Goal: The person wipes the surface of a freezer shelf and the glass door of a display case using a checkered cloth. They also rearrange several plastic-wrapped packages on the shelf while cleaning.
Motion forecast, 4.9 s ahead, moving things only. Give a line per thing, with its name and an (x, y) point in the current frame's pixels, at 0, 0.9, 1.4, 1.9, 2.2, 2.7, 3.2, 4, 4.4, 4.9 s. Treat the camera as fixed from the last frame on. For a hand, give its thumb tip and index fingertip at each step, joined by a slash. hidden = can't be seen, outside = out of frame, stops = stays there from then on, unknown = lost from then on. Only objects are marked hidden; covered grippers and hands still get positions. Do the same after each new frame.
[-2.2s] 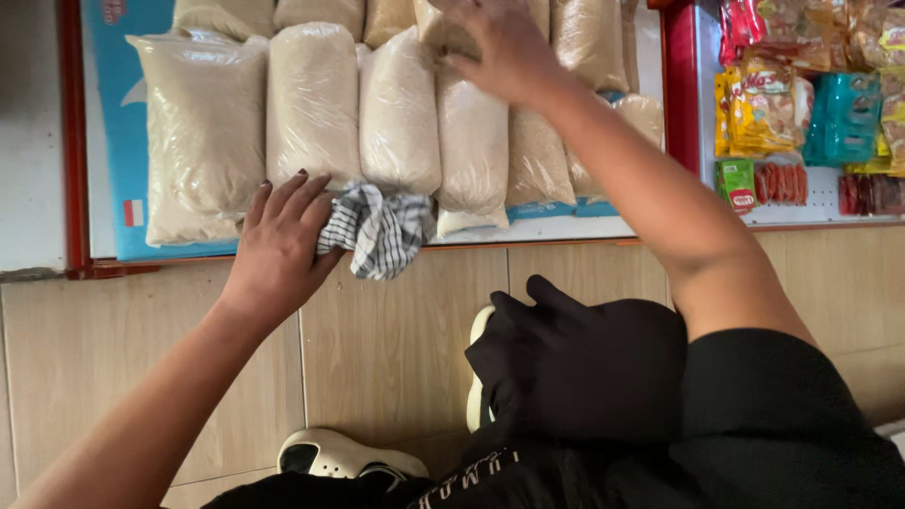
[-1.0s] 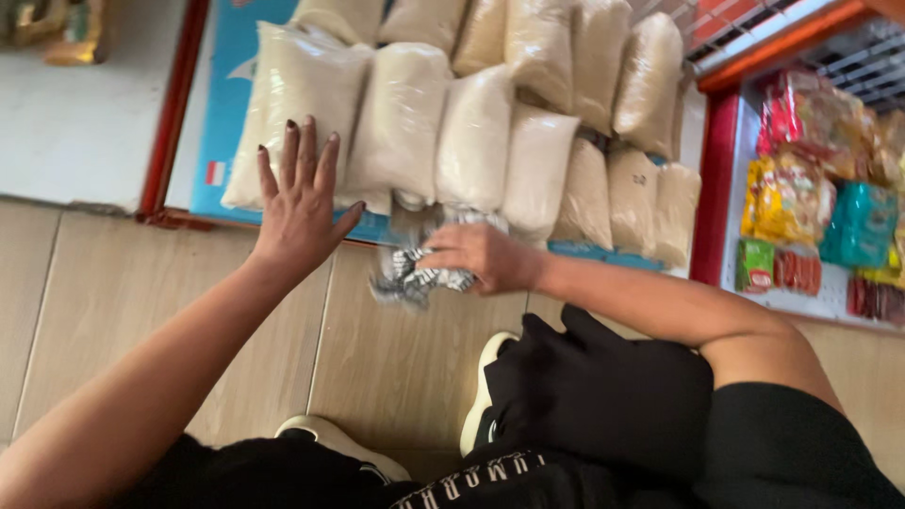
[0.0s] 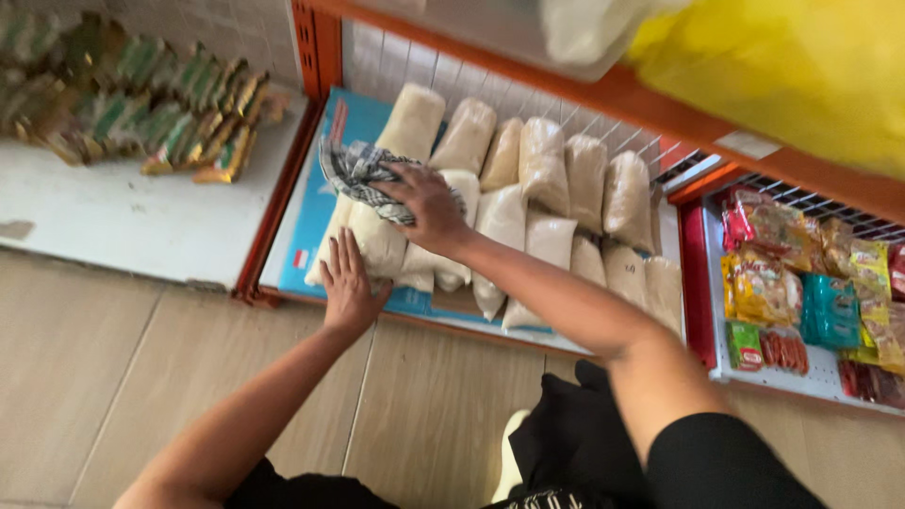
black-and-white checkered cloth: (368, 177) (376, 237) (366, 312) (425, 219) (428, 236) (436, 261) (569, 212) (508, 234) (432, 318) (713, 32)
left hand: (391, 285)/(346, 230) (369, 274)/(367, 224) (439, 251)/(424, 203) (410, 273)/(390, 234) (412, 278)/(389, 237) (404, 263)/(405, 237) (421, 280)/(418, 238) (420, 300)/(407, 263) (399, 236)/(385, 198) (432, 237)/(435, 191)
right hand: (393, 233)/(377, 194) (400, 288)/(375, 266) (404, 327)/(377, 306) (422, 283)/(419, 230) (438, 300)/(420, 251) (467, 306)/(441, 285) (548, 231)/(568, 208) (521, 269)/(519, 244) (460, 321)/(430, 297) (706, 97)/(767, 12)

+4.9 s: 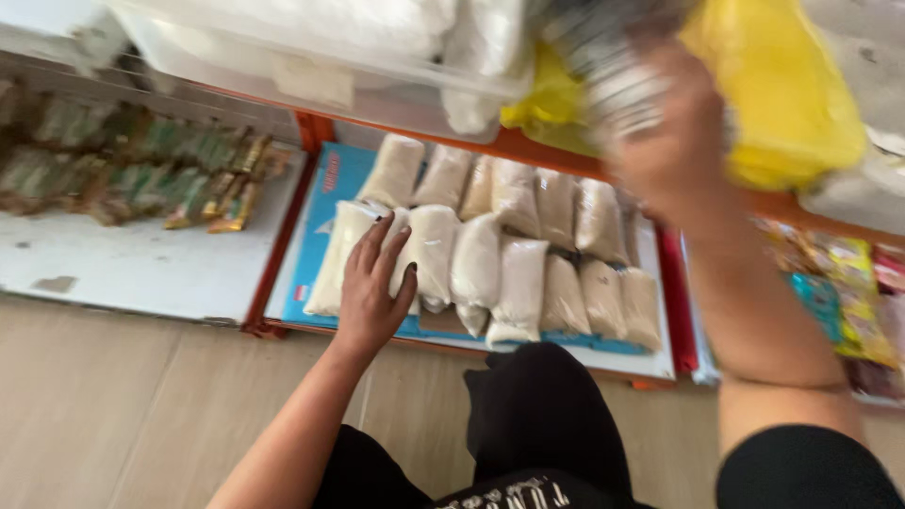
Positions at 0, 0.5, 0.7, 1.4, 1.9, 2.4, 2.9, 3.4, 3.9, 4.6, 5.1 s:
black-and-white checkered cloth: (611, 64) (655, 154) (825, 151) (830, 141) (711, 222) (508, 247) (499, 257) (547, 287) (481, 261) (523, 244) (523, 244)
left hand: (412, 269)/(406, 228) (407, 273)/(407, 236) (405, 282)/(408, 244) (464, 263)/(476, 229) (465, 284)/(476, 254) (468, 296)/(478, 267) (475, 301)/(481, 273) (474, 302)/(479, 272) (437, 302)/(425, 255) (429, 311)/(431, 262) (428, 309)/(430, 262)
right hand: (617, 116)/(638, 46) (633, 193)/(627, 162) (727, 196)/(750, 172) (702, 207)/(736, 165) (642, 268)/(666, 233) (498, 303)/(492, 257) (499, 308)/(493, 270) (552, 314)/(550, 283) (500, 300)/(489, 261) (553, 248)/(569, 209) (619, 143)/(652, 67)

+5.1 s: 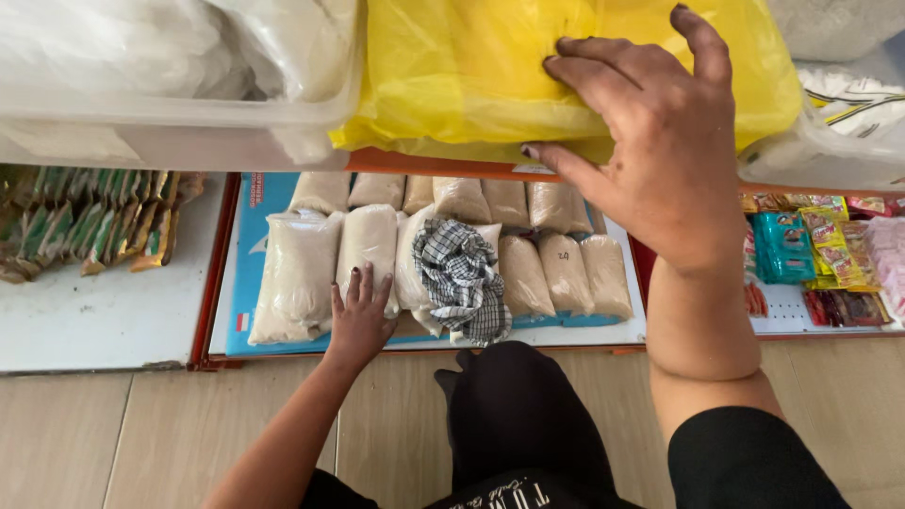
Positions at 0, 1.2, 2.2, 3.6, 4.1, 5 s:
black-and-white checkered cloth: (461, 277) (524, 266) (535, 289) (303, 269) (248, 255) outside
left hand: (393, 324)/(388, 276) (390, 338)/(374, 287) (393, 345)/(370, 288) (295, 253)/(252, 236) (227, 247)/(252, 214) outside
right hand: (540, 154)/(559, 70) (537, 287)/(521, 268) (538, 296)/(530, 262) (281, 237)/(259, 252) (277, 291)/(257, 268) outside

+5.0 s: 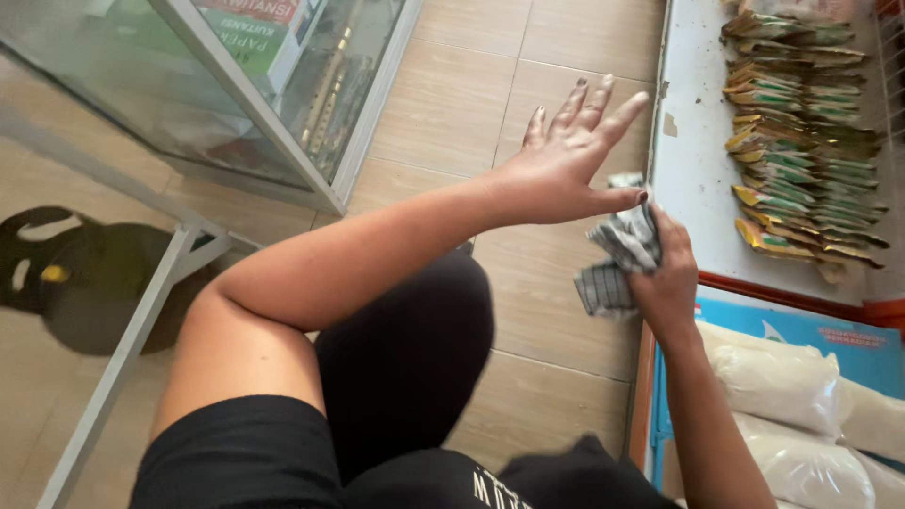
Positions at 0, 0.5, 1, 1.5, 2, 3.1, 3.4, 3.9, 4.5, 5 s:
black-and-white checkered cloth: (622, 247) (588, 78) outside outside outside outside outside outside outside outside
left hand: (634, 201)/(634, 101) (599, 51)/(613, 30) outside (319, 107)/(262, 19) (146, 127)/outside (123, 100)/(38, 23) (91, 66)/outside (153, 92)/outside (106, 63)/outside (98, 79)/outside
right hand: (624, 251)/(655, 198) (578, 89)/(618, 19) outside outside (155, 113)/(111, 7) outside outside outside outside outside

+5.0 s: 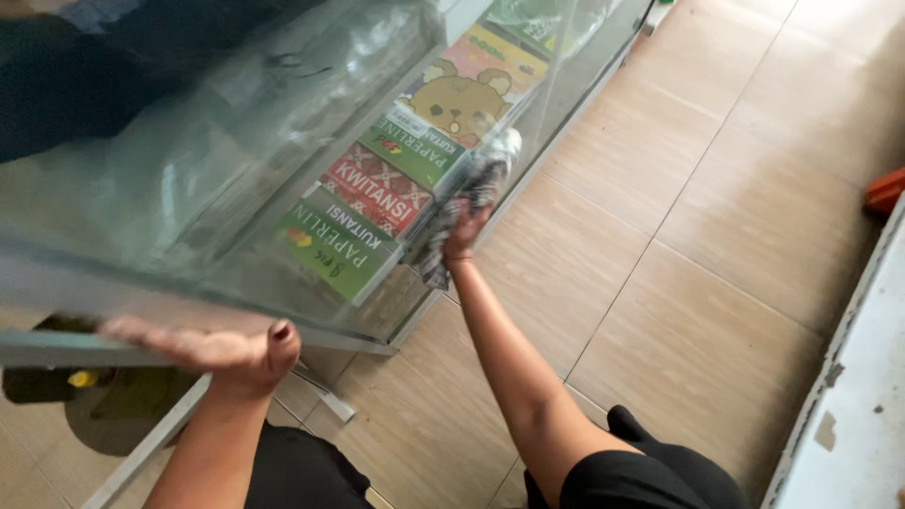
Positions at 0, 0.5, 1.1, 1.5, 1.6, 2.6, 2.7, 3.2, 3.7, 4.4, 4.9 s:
black-and-white checkered cloth: (471, 198) (351, 233) (428, 195) (476, 63) (517, 61) (415, 140) (467, 153) (438, 154) (504, 130) (389, 196) (380, 289)
left hand: (282, 333)/(160, 337) (275, 331)/(179, 368) (293, 351)/(215, 379) (311, 349)/(213, 372) (319, 354)/(229, 377) (336, 348)/(322, 317) (335, 344)/(329, 304) (343, 350)/(334, 313) (340, 367)/(338, 333) (319, 378)/(309, 351) (329, 363)/(317, 330)
right hand: (468, 200)/(477, 183) (352, 292)/(357, 259) (391, 250)/(430, 206) outside (519, 47)/(520, 18) (402, 165)/(426, 132) (453, 164)/(462, 145) (432, 170)/(452, 136) (501, 111)/(495, 104) (354, 265)/(370, 213) (369, 287)/(384, 262)

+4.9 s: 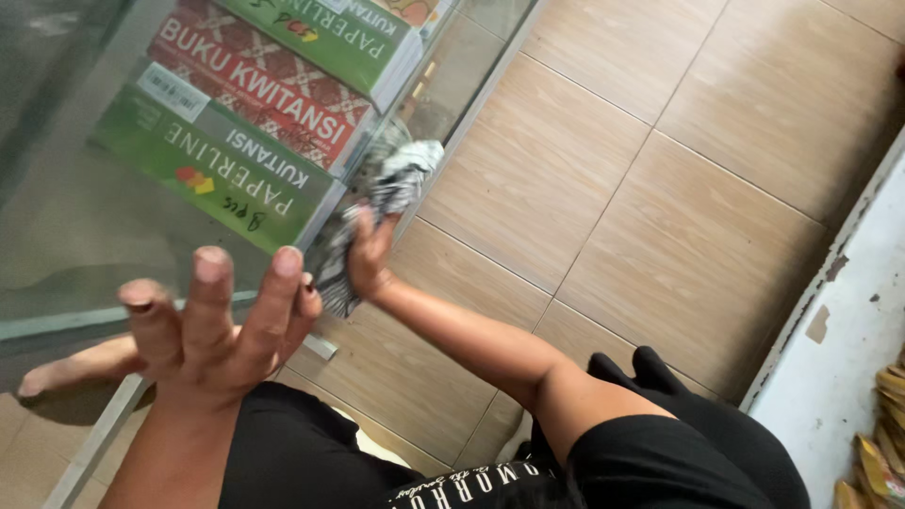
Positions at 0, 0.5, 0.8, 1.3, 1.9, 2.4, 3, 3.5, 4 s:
black-and-white checkered cloth: (375, 212) (456, 49) (384, 123) (591, 54) (511, 166) (569, 95) (498, 174) (602, 88) (569, 45)
left hand: (307, 293)/(290, 257) (315, 285)/(314, 233) (311, 310)/(300, 274) (353, 297)/(343, 266) (404, 352)/(414, 333) (401, 318)/(400, 250) (438, 357)/(436, 283) (431, 378)/(434, 327) (399, 373)/(410, 340)
right hand: (362, 209)/(381, 182) (472, 7)/outside (356, 151)/(386, 100) (500, 83)/(540, 59) (507, 183)/(528, 168) (569, 97)/(596, 73) (507, 175)/(499, 159) (601, 122)/(621, 75) (586, 0)/outside

